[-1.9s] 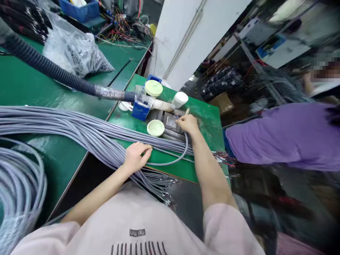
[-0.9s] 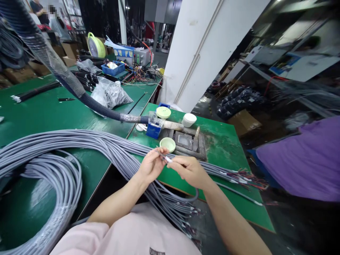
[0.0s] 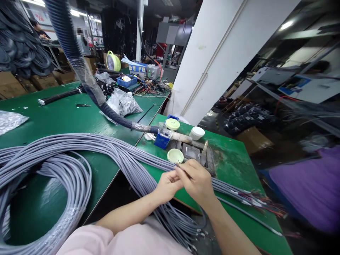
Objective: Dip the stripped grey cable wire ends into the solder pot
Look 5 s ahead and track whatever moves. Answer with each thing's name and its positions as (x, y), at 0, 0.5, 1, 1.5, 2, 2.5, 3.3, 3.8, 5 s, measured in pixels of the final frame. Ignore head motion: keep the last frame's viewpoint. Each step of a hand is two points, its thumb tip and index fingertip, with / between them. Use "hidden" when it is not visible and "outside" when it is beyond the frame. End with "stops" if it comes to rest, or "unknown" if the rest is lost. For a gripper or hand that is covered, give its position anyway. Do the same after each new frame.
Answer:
grey cable with stripped wire ends: (203, 218) (193, 211) (194, 210) (194, 205) (212, 179) (197, 165) (207, 163) (208, 158) (212, 213)
left hand: (189, 180)/(190, 180) (186, 183)/(188, 184) (186, 182)/(189, 185) (182, 171)/(183, 175) (172, 174)/(174, 172) (170, 173)/(172, 170) (169, 172)/(171, 169) (170, 173)/(172, 169) (184, 174)/(187, 180)
right hand: (178, 165)/(176, 171) (199, 165)/(197, 170) (185, 171)/(182, 177) (185, 187)/(178, 180) (197, 151)/(193, 151) (180, 144)/(177, 145) (195, 142)/(193, 144) (202, 145)/(200, 146) (197, 195)/(193, 187)

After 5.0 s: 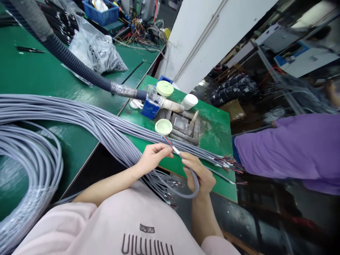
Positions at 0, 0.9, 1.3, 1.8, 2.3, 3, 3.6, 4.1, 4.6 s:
grey cable with stripped wire ends: (196, 184) (184, 197) (184, 197) (183, 196) (176, 193) (174, 191) (179, 188) (186, 180) (186, 161)
left hand: (173, 148)/(174, 153) (183, 162)/(172, 168) (185, 164)/(173, 169) (184, 165)/(174, 170) (171, 156)/(166, 156) (168, 152)/(164, 153) (169, 153)/(164, 154) (168, 147)/(165, 146) (162, 150)/(164, 151)
right hand: (183, 167)/(181, 161) (175, 172)/(170, 180) (178, 172)/(171, 181) (179, 171)/(170, 182) (169, 164)/(167, 175) (167, 161)/(165, 171) (171, 159)/(171, 158) (175, 140)/(178, 148) (167, 126)/(168, 129)

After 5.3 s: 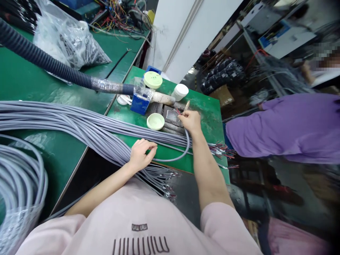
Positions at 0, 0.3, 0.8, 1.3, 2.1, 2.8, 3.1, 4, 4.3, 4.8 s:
grey cable with stripped wire ends: (187, 149) (185, 147) (188, 150) (184, 189) hidden hidden hidden hidden hidden hidden
grey cable with stripped wire ends: (189, 153) (189, 153) (189, 153) (189, 153) (183, 164) (178, 180) (177, 180) (173, 176) (182, 187) (180, 185)
left hand: (156, 147)/(157, 148) (156, 148)/(157, 148) (155, 148)/(157, 149) (171, 152)/(172, 147) (174, 166)/(171, 161) (176, 169)/(174, 169) (173, 159)/(167, 157) (167, 151)/(162, 153) (170, 160)/(169, 160) (167, 151)/(161, 153)
right hand: (180, 117)/(180, 120) (179, 117)/(179, 120) (181, 118)/(184, 122) (205, 192)/(212, 208) (180, 166)/(171, 161) (172, 174)/(162, 177) (170, 172)/(162, 175) (167, 169)/(159, 171) (172, 162)/(170, 177) (168, 148)/(169, 158)

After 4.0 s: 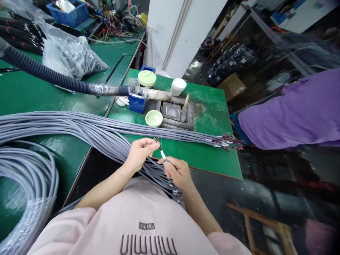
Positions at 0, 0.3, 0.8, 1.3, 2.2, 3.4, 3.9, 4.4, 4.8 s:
grey cable with stripped wire ends: (168, 167) (176, 177) (174, 176) (181, 153) (187, 145) (181, 150) (186, 144) stops
left hand: (160, 144)/(157, 146) (164, 152)/(164, 153) (161, 144)/(158, 147) (156, 142)/(156, 143) (157, 143)/(157, 144) stops
right hand: (164, 162)/(157, 165) (167, 154)/(167, 170) (163, 141)/(165, 151) (156, 116)/(163, 123) (173, 110)/(177, 115) (152, 115)/(155, 120) (171, 108)/(175, 114) (175, 112)/(176, 116) (174, 111)/(178, 119)

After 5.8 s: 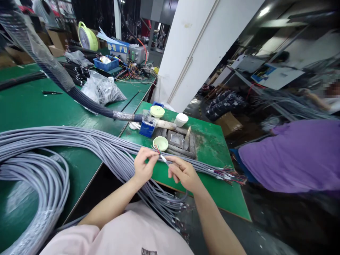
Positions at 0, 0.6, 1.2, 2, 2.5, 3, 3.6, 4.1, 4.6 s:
grey cable with stripped wire ends: (184, 187) (177, 189) (176, 201) (168, 200) (172, 193) (175, 193) (200, 167) (190, 164) (206, 162)
left hand: (159, 155)/(159, 155) (170, 168)/(173, 167) (174, 182)/(178, 186) (165, 173)/(170, 176) (170, 176)/(170, 179) (162, 160)/(164, 160) (153, 161)/(156, 158) (150, 161)/(153, 157) (150, 160)/(152, 157)
right hand: (167, 164)/(161, 158) (174, 165)/(172, 163) (172, 162)/(174, 164) (171, 154)/(170, 155) (164, 159)/(166, 164) (176, 169)/(171, 160) (177, 138)/(174, 136) (167, 136)/(164, 136) (186, 132)/(183, 132)

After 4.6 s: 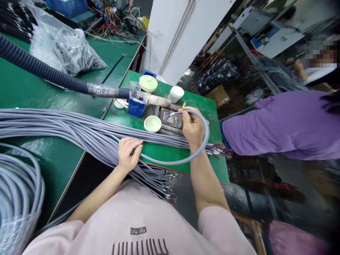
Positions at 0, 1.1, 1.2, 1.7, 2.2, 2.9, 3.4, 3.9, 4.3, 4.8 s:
grey cable with stripped wire ends: (203, 145) (208, 156) (204, 172) (183, 190) (184, 186) (182, 186) (182, 188) (184, 189) (183, 188) (178, 191)
left hand: (140, 146)/(143, 143) (143, 146)/(146, 143) (150, 147)/(153, 143) (177, 170)/(173, 178) (174, 170)/(167, 179) (171, 167)/(165, 180) (172, 169)/(165, 182) (173, 170)/(167, 183) (175, 172)/(168, 185) (174, 170)/(167, 182)
right hand: (184, 111)/(180, 111) (192, 123)/(189, 117) (188, 144)/(184, 137) (180, 174)/(172, 173) (171, 177)/(169, 181) (170, 178)/(169, 185) (169, 181)/(168, 185) (171, 182)/(169, 185) (172, 182)/(172, 192) (172, 180)/(165, 185)

